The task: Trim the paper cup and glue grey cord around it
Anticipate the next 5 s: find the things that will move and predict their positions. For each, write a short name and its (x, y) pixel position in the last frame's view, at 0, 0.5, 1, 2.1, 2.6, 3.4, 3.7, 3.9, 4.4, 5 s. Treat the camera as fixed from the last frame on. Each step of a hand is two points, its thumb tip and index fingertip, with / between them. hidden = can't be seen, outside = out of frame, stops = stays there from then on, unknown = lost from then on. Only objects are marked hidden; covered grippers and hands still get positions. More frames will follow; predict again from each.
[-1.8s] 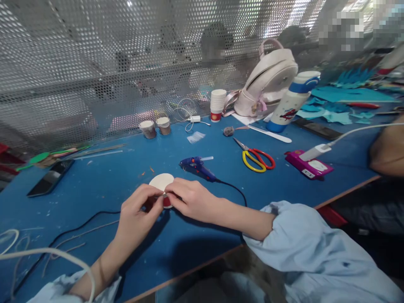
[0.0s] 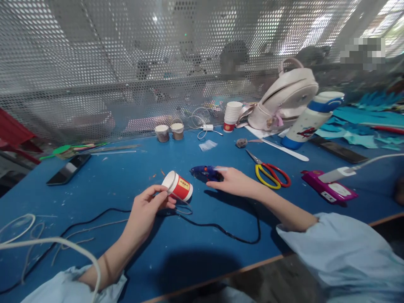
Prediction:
grey cord: (177, 212) (176, 210) (165, 192) (179, 211) stops
blue hot glue gun: (206, 173) (203, 187) (195, 202) (202, 197) (201, 201) (203, 198) (209, 185) (206, 195) (200, 205) (213, 173)
right hand: (208, 182)/(210, 177) (198, 194)/(204, 195) (196, 208)/(196, 204) (199, 204)/(202, 202) (199, 209)/(201, 205) (196, 205)/(204, 206) (199, 192)/(210, 197) (198, 200)/(207, 203) (198, 213)/(200, 207) (205, 181)/(210, 189)

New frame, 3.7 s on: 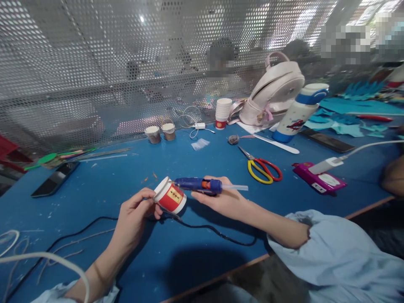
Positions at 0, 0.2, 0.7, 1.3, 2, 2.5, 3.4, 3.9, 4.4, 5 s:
red and white paper cup: (170, 196) (169, 196) (171, 189) (170, 195) (163, 188) (160, 189) (165, 195) (167, 198) (169, 202) (168, 204)
grey cord: (172, 215) (171, 215) (171, 214) (171, 214) (168, 215) (163, 217) (165, 196) (164, 195) (164, 196) (164, 199)
blue hot glue gun: (199, 185) (196, 196) (191, 207) (203, 173) stops
left hand: (156, 199)/(157, 199) (158, 199)/(159, 199) (162, 197)/(163, 198) (156, 196)/(157, 194) (153, 192)/(149, 191) (157, 197)/(154, 196) (161, 200)/(160, 201) (160, 198)/(160, 200) (157, 198)/(160, 198) (157, 197)/(165, 200)
right hand: (190, 193)/(202, 197) (189, 202)/(199, 203) (189, 214)/(192, 209) (196, 181)/(202, 189) (211, 185)/(220, 187) (168, 199)/(171, 202) (171, 193)/(172, 195) (173, 189)/(173, 191) (174, 187)/(175, 190) (173, 191)/(171, 190)

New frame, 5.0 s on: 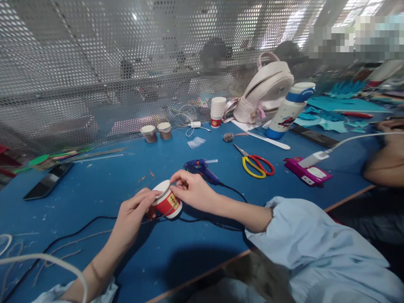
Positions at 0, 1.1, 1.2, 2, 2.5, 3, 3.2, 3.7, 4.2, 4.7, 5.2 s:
red and white paper cup: (167, 200) (162, 192) (162, 191) (162, 190) (162, 189) (159, 185) (159, 185) (160, 183) (160, 183) (159, 186) (163, 189)
grey cord: (162, 196) (161, 196) (161, 197) (161, 213) stops
blue hot glue gun: (199, 167) (199, 167) (199, 167) (199, 167) (195, 168) (182, 195) (181, 196) (179, 202) (179, 204) (183, 195) (188, 187)
left hand: (155, 194)/(163, 197) (156, 196)/(159, 198) (156, 196)/(158, 196) (152, 193)/(151, 192) stops
right hand: (171, 187)/(169, 187) (171, 203)/(165, 202) (171, 209)/(165, 209) (248, 136)/(241, 135) (194, 174)/(196, 174) (179, 204)/(184, 199) (179, 204)/(184, 199) (182, 207)/(184, 202) (182, 209)/(184, 202) (181, 203)/(187, 198) (182, 193)/(194, 195)

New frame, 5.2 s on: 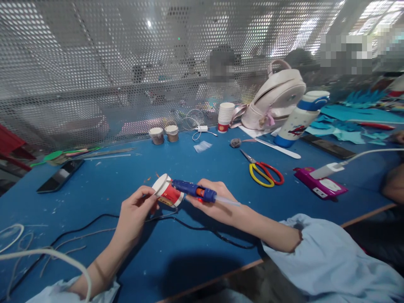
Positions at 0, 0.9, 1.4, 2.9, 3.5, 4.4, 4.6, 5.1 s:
grey cord: (163, 215) (161, 216) (161, 216) (164, 217) (165, 194) stops
blue hot glue gun: (194, 191) (190, 201) (190, 201) (202, 175) stops
left hand: (158, 194)/(157, 196) (158, 194)/(157, 196) (159, 194)/(158, 196) (157, 192)/(155, 190) (163, 197)/(163, 198) (165, 200)/(167, 200) stops
right hand: (187, 197)/(199, 200) (184, 208)/(192, 206) (184, 209)/(192, 205) (181, 196)/(181, 196) (170, 198)/(172, 198) (174, 192)/(174, 195) stops

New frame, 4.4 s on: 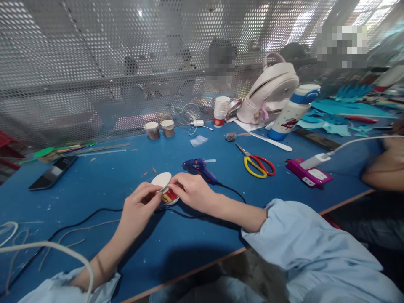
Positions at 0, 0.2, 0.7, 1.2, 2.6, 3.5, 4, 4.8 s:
red and white paper cup: (165, 189) (165, 189) (167, 191) (168, 192) (167, 191) (161, 186) (160, 182) (160, 185)
grey cord: (165, 189) (165, 189) (164, 189) (165, 190) (165, 190) (162, 191) (155, 224) (155, 223)
blue hot glue gun: (199, 167) (199, 167) (199, 167) (199, 167) (199, 167) (199, 167) (199, 167) (189, 172)
left hand: (163, 192)/(164, 192) (162, 192)/(163, 193) (160, 191)/(162, 194) (160, 191)/(162, 196) (159, 191)/(163, 199) (161, 194)/(162, 195) (152, 186)/(151, 184) (156, 185)/(153, 183)
right hand: (171, 185)/(171, 187) (171, 185)/(171, 188) (172, 183)/(172, 186) (172, 182)/(172, 186) (173, 182)/(171, 185) (168, 192)/(165, 190) (182, 245)/(177, 221) (186, 180)/(188, 183)

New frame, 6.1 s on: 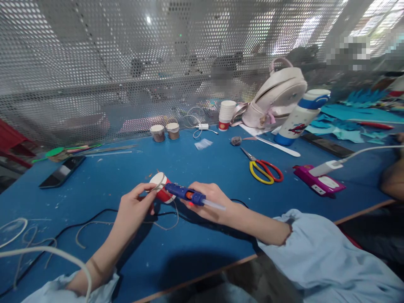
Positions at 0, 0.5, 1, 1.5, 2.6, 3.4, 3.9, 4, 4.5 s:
blue hot glue gun: (186, 194) (183, 199) (188, 193) (188, 193) (185, 196) (198, 169) (205, 171) stops
left hand: (161, 189)/(159, 188) (160, 189)/(158, 188) (157, 190)/(155, 188) (157, 190)/(154, 188) (159, 190)/(155, 187) (158, 189)/(154, 186) (160, 191)/(158, 189) (162, 192)/(161, 191) (165, 196)/(167, 195)
right hand: (185, 202)/(187, 199) (184, 206)/(187, 200) (185, 198)/(191, 198) (184, 199)/(191, 198) (182, 204)/(188, 201) (194, 173)/(199, 176) (210, 161)/(213, 165) (184, 187)/(186, 188) (172, 196)/(173, 198)

